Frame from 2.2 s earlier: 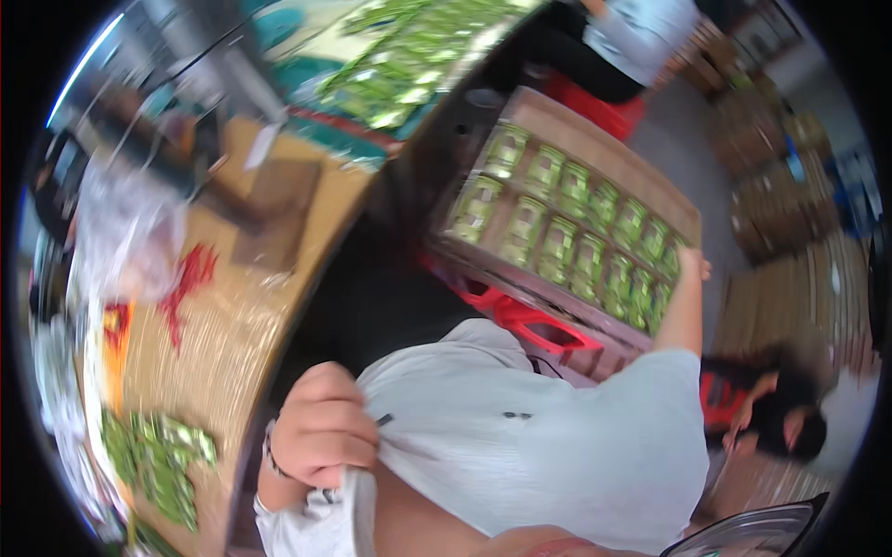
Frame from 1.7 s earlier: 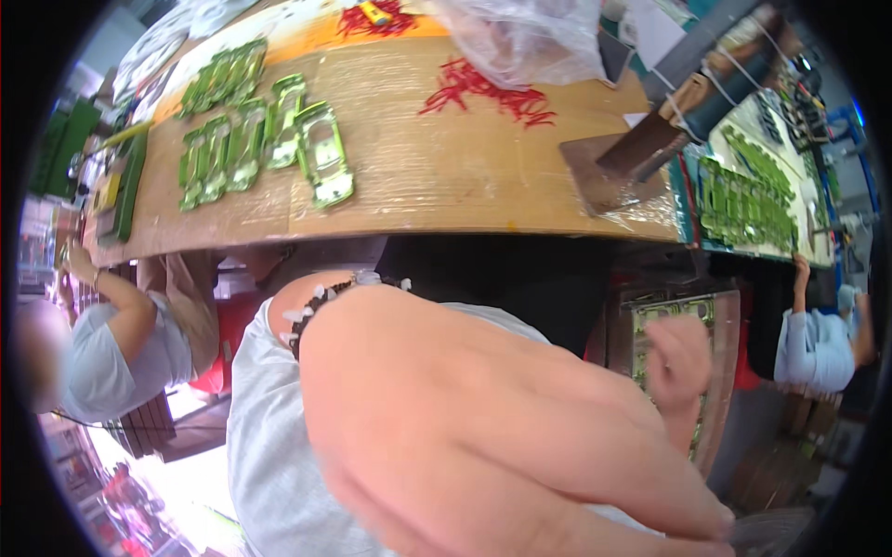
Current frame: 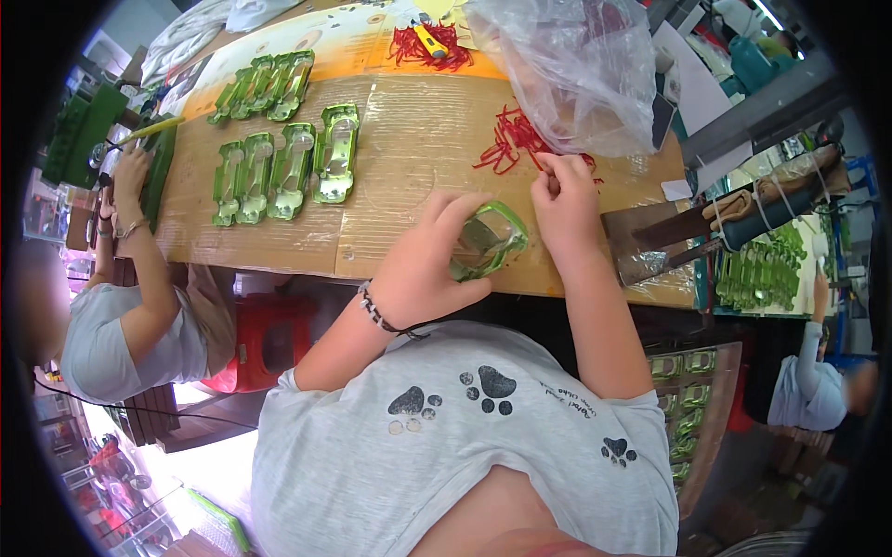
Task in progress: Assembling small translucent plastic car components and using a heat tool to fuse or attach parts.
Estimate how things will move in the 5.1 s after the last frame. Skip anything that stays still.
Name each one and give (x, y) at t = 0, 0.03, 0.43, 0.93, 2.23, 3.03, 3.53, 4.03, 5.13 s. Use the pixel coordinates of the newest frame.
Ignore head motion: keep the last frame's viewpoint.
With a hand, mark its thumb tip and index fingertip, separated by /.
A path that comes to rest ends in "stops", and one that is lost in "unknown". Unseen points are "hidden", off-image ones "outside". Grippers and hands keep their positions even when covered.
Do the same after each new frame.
green toy car shell: (486, 241) (491, 241) (520, 273) (543, 281) (583, 313) (665, 313) (675, 313) (668, 307) (669, 302)
thin red plastic strip: (538, 163) (537, 163) (559, 248) (574, 254) hidden hidden hidden hidden hidden
left hand: (476, 279)/(485, 196) (481, 281)/(491, 199) (494, 299)/(527, 233) (504, 304)/(543, 251) (570, 359)/(588, 285) (646, 300)/(652, 280) (659, 297)/(662, 276) (651, 293)/(653, 273) (650, 286)/(646, 261)
right hand: (546, 179)/(543, 164) (546, 182)/(543, 166) (568, 247)/(573, 233) (584, 276)/(585, 249) (577, 355)/(603, 294) (679, 333)/(655, 280) (696, 328)/(662, 278) (690, 322)/(650, 276) (692, 317)/(646, 267)

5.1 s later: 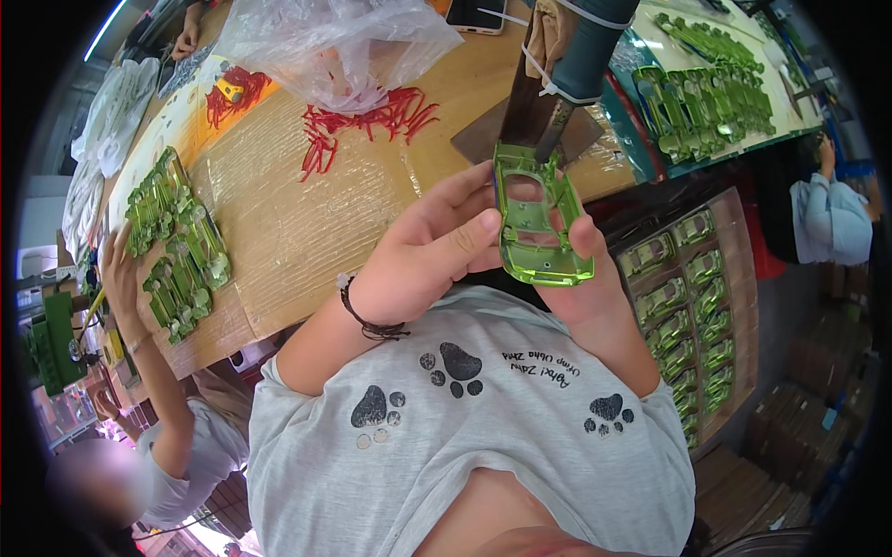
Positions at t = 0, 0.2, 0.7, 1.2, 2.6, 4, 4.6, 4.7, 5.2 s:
green toy car shell: (539, 217) (539, 218) (534, 276) (555, 360) (704, 429) hidden hidden hidden hidden
green toy car shell: (206, 245) (206, 245) (206, 245) (206, 245) hidden (271, 312) (295, 295) (293, 298) (332, 311)
thin red plastic strip: hidden hidden hidden hidden hidden (346, 168) (382, 201) (385, 211) (351, 266)
left hand: (495, 211)/(513, 168) (495, 215)/(512, 167) (502, 297)/(511, 208) (496, 336)/(562, 323) (216, 204)/(224, 178) (304, 314)/(266, 254) (357, 315)/(316, 236) (356, 311)/(312, 238) (380, 325)/(338, 268)
right hand: (589, 220)/(527, 171) (589, 222)/(525, 172) (557, 313)/(544, 209) (523, 358)/(564, 361) (714, 433)/(710, 427) (355, 179)/(357, 163) (403, 203)/(391, 192) (403, 209)/(389, 196) (385, 267)/(350, 260)

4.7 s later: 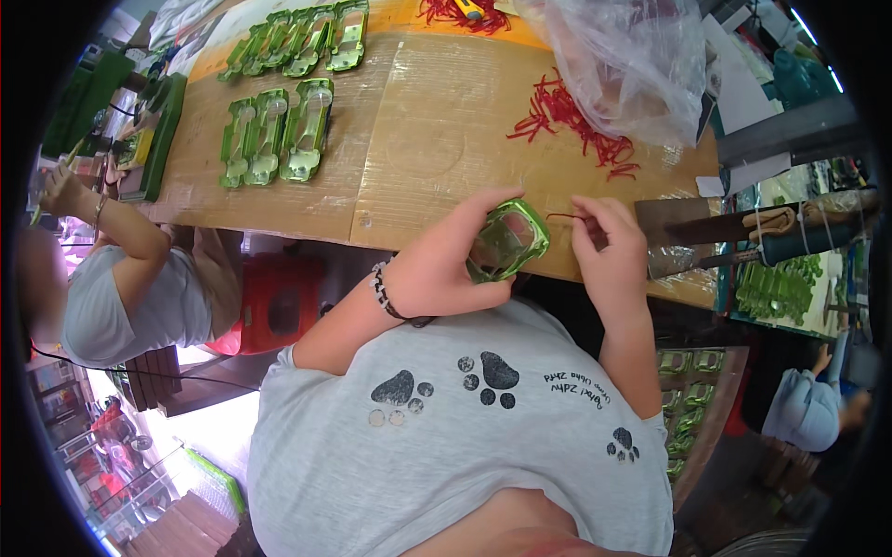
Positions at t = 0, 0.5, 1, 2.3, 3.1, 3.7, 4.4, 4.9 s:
green toy car shell: (506, 242) (541, 279) (547, 281) (653, 320) (702, 316) (712, 312) (707, 308) (704, 304)
thin red plastic strip: (563, 216) (560, 250) (563, 256) hidden hidden hidden hidden hidden
left hand: (506, 284)/(518, 196) (511, 306)/(543, 242) (511, 306)/(547, 246) (653, 328)/(651, 287) (679, 312)/(679, 269) (691, 300)/(690, 275) unknown
right hand: (578, 225)/(577, 208) (579, 268)/(578, 247) (583, 279)/(580, 261) (634, 348)/(677, 288) (705, 343)/(688, 279) (721, 335)/(690, 278) (727, 329)/(690, 278) (718, 321)/(680, 276)

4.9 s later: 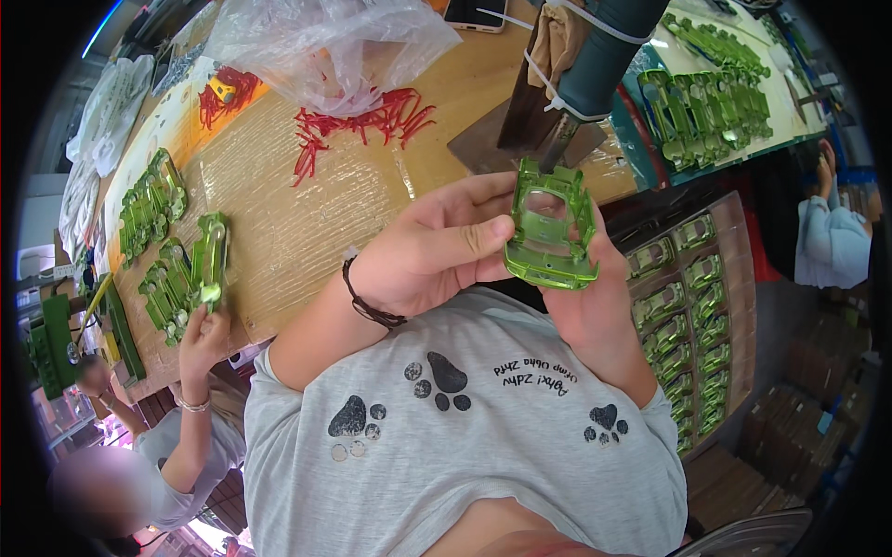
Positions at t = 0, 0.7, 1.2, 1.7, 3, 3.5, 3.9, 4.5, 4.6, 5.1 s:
green toy car shell: (551, 226) (538, 228) (536, 227) (546, 274) (730, 413) (742, 393) (742, 393) hidden hidden hidden
green toy car shell: hidden (214, 259) (214, 259) (214, 259) hidden hidden (202, 243) (230, 336) (233, 329) (289, 271)
left hand: (511, 219)/(537, 184) (496, 235)/(508, 180) (494, 231)/(510, 176) (507, 298)/(518, 212) (212, 210)/(203, 197) (206, 215)/(187, 198) (225, 246)/(184, 237) (281, 327)/(239, 264) (285, 320)/(246, 257) (358, 288)/(312, 220)
right hand: (598, 231)/(553, 188) (590, 236)/(529, 176) (589, 224)/(529, 174) (572, 280)/(545, 214) (723, 425)/(722, 422) (721, 392)/(724, 391) (582, 326)/(578, 320) (333, 228)/(317, 179) (338, 228)/(323, 180) (382, 205)/(383, 188)

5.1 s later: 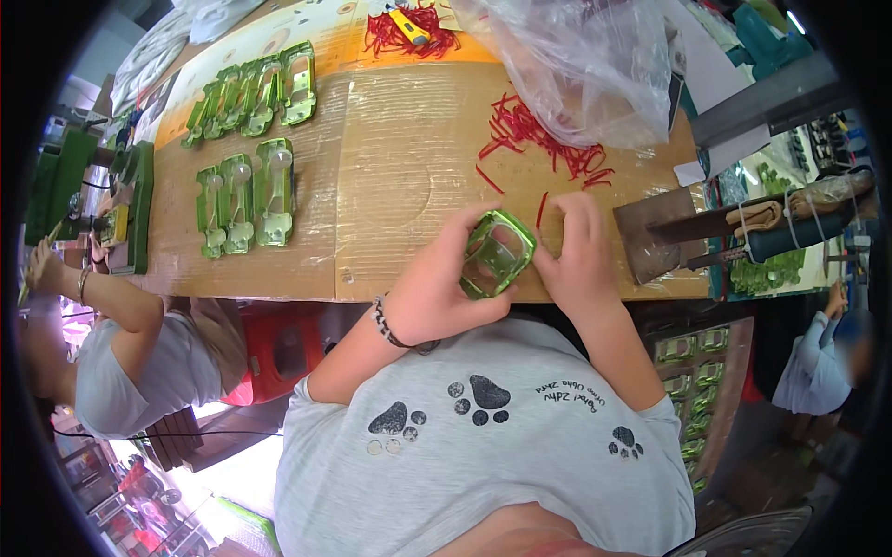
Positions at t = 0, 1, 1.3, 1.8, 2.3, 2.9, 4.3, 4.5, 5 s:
green toy car shell: (495, 255) (545, 305) (554, 312) (556, 311) (565, 315) (564, 315) (653, 324) (650, 323) (680, 314)
thin red plastic strip: (541, 209) (564, 281) (570, 290) (571, 290) (580, 294) (573, 296) hidden hidden hidden
left hand: (507, 294)/(493, 212) (515, 335)/(530, 286) (519, 336)/(543, 288) (515, 337)/(545, 271) (525, 340)/(554, 277) (529, 341)/(566, 278) (637, 312)/(642, 289) (635, 310)/(640, 286) (660, 284)/(669, 273)
right hand: (542, 228)/(552, 215) (588, 300)/(581, 278) (593, 313)/(586, 291) (594, 318)/(588, 290) (600, 321)/(598, 296) (589, 328)/(582, 299) (659, 324)/(657, 283) (664, 314)/(657, 282) (686, 307)/(671, 274)

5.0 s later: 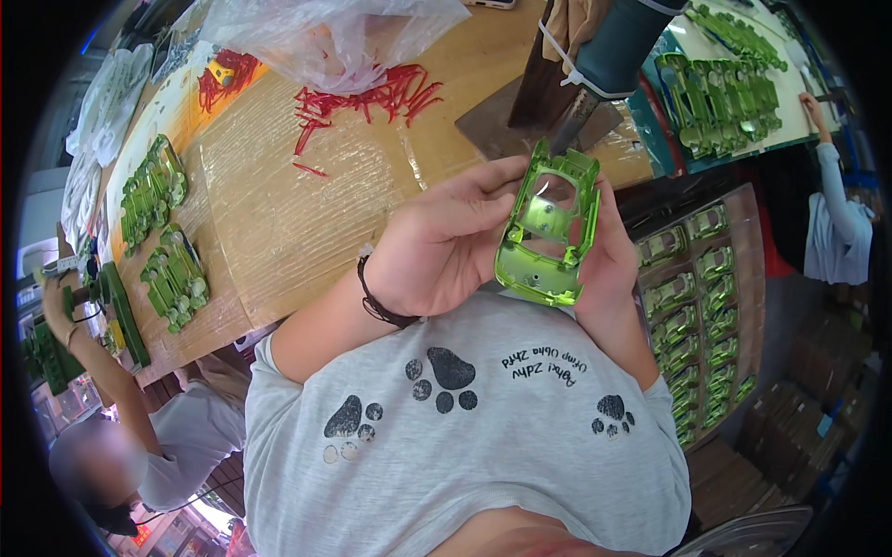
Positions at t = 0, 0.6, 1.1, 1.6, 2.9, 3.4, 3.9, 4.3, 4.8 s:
green toy car shell: (548, 226) (558, 215) (549, 211) (547, 213) (724, 257) hidden hidden hidden hidden
green toy car shell: hidden hidden hidden (216, 239) (216, 239) (204, 231) (290, 230) (240, 286) (339, 291)
green toy car shell: (187, 266) (187, 266) (187, 266) (187, 266) hidden hidden (235, 235) (230, 246) (230, 246)
thin red plastic strip: (309, 168) (309, 168) (309, 168) (309, 168) (309, 168) (309, 168) (309, 168) (310, 165) (340, 246)
left hand: (506, 195)/(547, 170) (502, 174)/(548, 167) (487, 176)/(519, 159) (481, 181)/(507, 158) (317, 249)/(321, 206) (227, 238)/(184, 237) (305, 253)/(263, 223) (303, 283)/(230, 270) (368, 310)/(334, 244)
right hand: (600, 204)/(572, 167) (611, 197)/(570, 164) (585, 190)/(548, 158) (578, 189)/(538, 159) (735, 256)/(733, 254) (717, 244)/(731, 240) (476, 267)/(458, 262) (335, 179)/(335, 162) (378, 246)/(347, 228)

